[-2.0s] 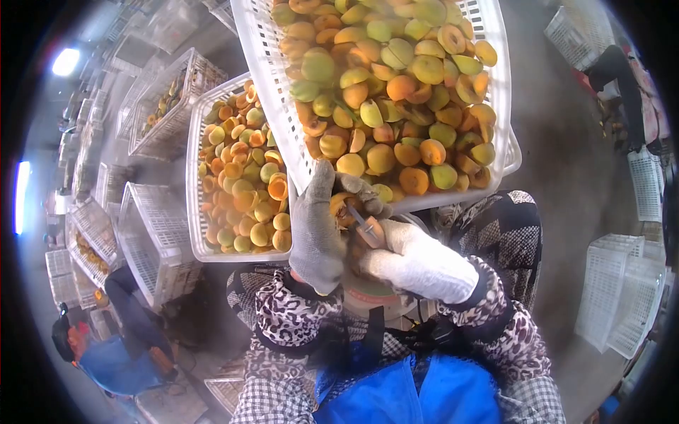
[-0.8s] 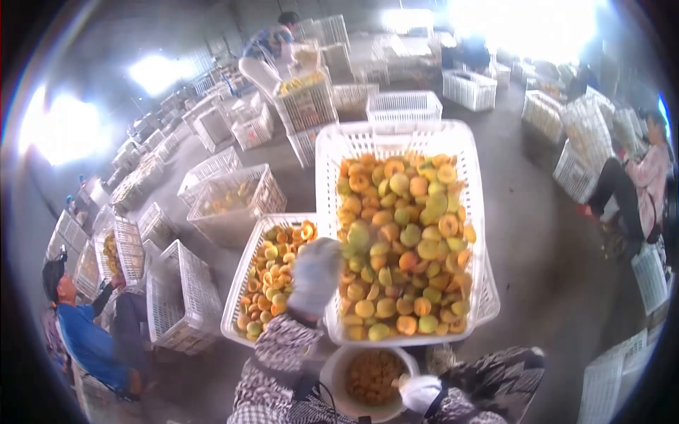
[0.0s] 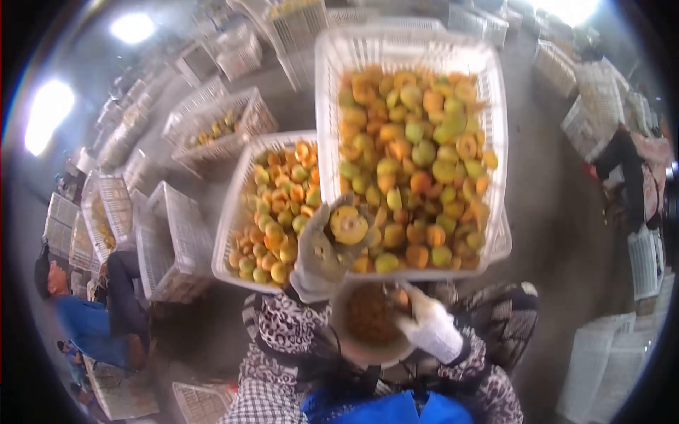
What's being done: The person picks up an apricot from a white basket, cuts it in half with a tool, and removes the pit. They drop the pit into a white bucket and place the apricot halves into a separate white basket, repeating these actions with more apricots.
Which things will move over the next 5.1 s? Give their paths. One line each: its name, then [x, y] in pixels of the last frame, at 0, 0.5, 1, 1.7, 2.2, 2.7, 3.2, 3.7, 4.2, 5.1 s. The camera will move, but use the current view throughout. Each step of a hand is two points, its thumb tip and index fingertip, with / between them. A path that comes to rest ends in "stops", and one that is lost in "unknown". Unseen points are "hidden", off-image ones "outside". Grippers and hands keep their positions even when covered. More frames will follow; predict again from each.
pitting tool with wooden handle: [398, 297] [381, 262] [380, 267] [365, 282] [379, 277] [381, 286] [392, 319] [400, 317] [428, 307] [395, 267]
apricot half: [348, 225] [367, 249] [369, 256] [361, 272] [373, 252] [385, 263] hidden hidden hidden hidden
left hand: [326, 211]/[345, 200] [373, 247]/[377, 227] [375, 264]/[371, 240] [369, 260]/[373, 251] [360, 222]/[376, 239] [384, 227]/[392, 246] [266, 197]/[274, 201] [303, 173]/[294, 161] [393, 138]/[398, 119] [341, 214]/[368, 218]
right hand: [398, 312]/[400, 284] [381, 280]/[394, 269] [395, 283]/[400, 279] [358, 307]/[357, 300] [372, 299]/[376, 286] [379, 308]/[378, 307] [386, 328]/[395, 319] [407, 324]/[414, 318] [429, 317]/[432, 310] [390, 282]/[402, 271]

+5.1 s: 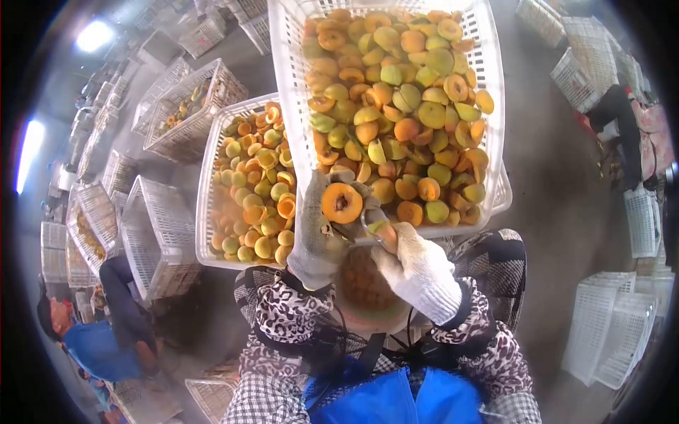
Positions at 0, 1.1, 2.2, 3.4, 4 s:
pitting tool with wooden handle: [384, 233] [369, 243] [388, 287] [389, 243] [369, 254]
apricot half: [342, 202] [358, 227] [287, 232] hidden hidden
apricot half: hidden hidden hidden [374, 227] [362, 240]
left hand: [313, 178]/[346, 178] [344, 193]/[367, 207] [299, 211]/[291, 203] [354, 197]/[381, 205] [371, 225]/[368, 222]
right hand: [380, 252]/[394, 237] [373, 264]/[378, 256] [387, 307]/[396, 296] [391, 262]/[400, 237] [379, 268]/[386, 257]

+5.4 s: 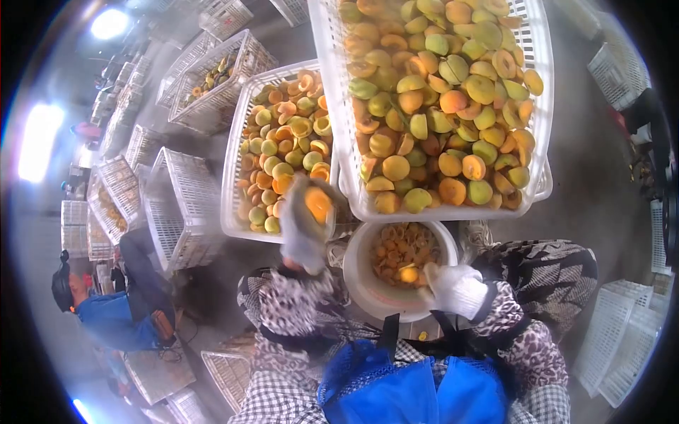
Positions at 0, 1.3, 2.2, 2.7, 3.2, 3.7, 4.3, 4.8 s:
pitting tool with wooden handle: [422, 278] [432, 232] [412, 246] [421, 251] [428, 279] [403, 274] [399, 268] [392, 251]
apricot half: hidden [422, 218] [402, 227] [417, 235] [333, 213] hidden hidden hidden
left hand: [328, 197]/[328, 189] [401, 180]/[429, 186] [382, 184]/[412, 205] [416, 204]/[428, 224] [316, 183]/[333, 193] [294, 164]/[276, 152] [286, 147]/[273, 136] [275, 112]/[261, 108]
right hand: [425, 298]/[428, 287] [437, 254]/[450, 237] [412, 274]/[402, 272] [418, 277]/[419, 280] [425, 289]/[427, 277] [401, 281]/[414, 274] [401, 275]/[409, 265] [388, 256]/[398, 248]

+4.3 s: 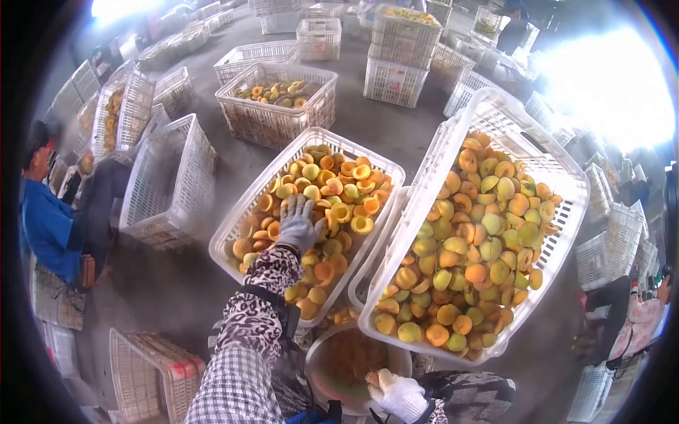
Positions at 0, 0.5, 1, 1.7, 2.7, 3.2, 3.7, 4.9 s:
pitting tool with wooden handle: [372, 378] [373, 365] [376, 367] [380, 370] [454, 378] [430, 359] [420, 366] [402, 375]
apricot half: hidden hidden hidden hidden [461, 331] [432, 350] [435, 357] [412, 364]
left hand: [317, 220]/[310, 201] [327, 183]/[315, 167] [326, 171]/[319, 173] [346, 226]/[341, 197] [467, 314]/[473, 315] [433, 327]/[447, 331] [442, 330]/[451, 338] [425, 353]/[424, 361]
right hand: [372, 384]/[381, 379] [369, 367]/[380, 363] [365, 363]/[371, 358] [380, 377]/[382, 366] [445, 392]/[458, 374] [425, 373]/[438, 363] [413, 385]/[414, 377] [398, 394]/[385, 389]

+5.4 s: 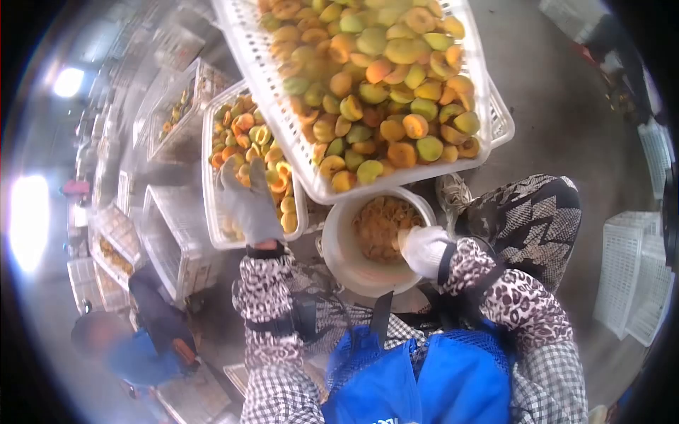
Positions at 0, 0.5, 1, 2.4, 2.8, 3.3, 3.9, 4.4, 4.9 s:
pitting tool with wooden handle: [402, 240] [411, 212] [416, 199] [371, 211] [376, 237] [397, 235] [407, 219] [392, 195] [382, 205]
apricot half: [401, 155] [403, 154] [371, 161] [365, 190] [330, 190] hidden hidden hidden hidden
apricot half: hidden hidden hidden hidden hidden hidden hidden [375, 177] [365, 191]
left hand: [260, 167]/[248, 165] [401, 160]/[389, 136] [380, 167]/[374, 139] [360, 165]/[371, 171] [327, 174]/[331, 165] [262, 155]/[242, 150] [340, 156]/[343, 149] [349, 154]/[376, 152] [359, 166]/[366, 168]
right hand: [414, 255]/[414, 249] [418, 226]/[426, 216] [420, 218]/[422, 196] [370, 237]/[370, 234] [373, 250]/[368, 235] [401, 241]/[407, 234] [413, 232]/[420, 221] [394, 212]/[404, 204] [389, 215]/[392, 209]

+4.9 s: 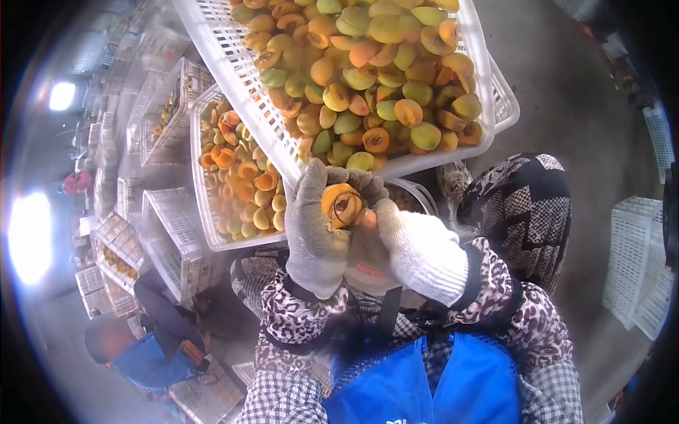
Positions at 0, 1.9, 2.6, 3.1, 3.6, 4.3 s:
pitting tool with wooden handle: [366, 218] [412, 228] [388, 187] [369, 206] [365, 206] [358, 227]
apricot half: hidden hidden [357, 162] [353, 188] [353, 191] [345, 202]
left hand: [331, 175]/[343, 174] [341, 99]/[327, 90] [329, 143]/[357, 127] [322, 148]/[357, 160] [351, 160]/[364, 166] [335, 167]/[359, 187]
right hand: [375, 233]/[380, 222] [429, 240]/[433, 238] [390, 208]/[398, 188] [368, 228]/[382, 215] [368, 228]/[380, 218] [357, 259]/[363, 261]

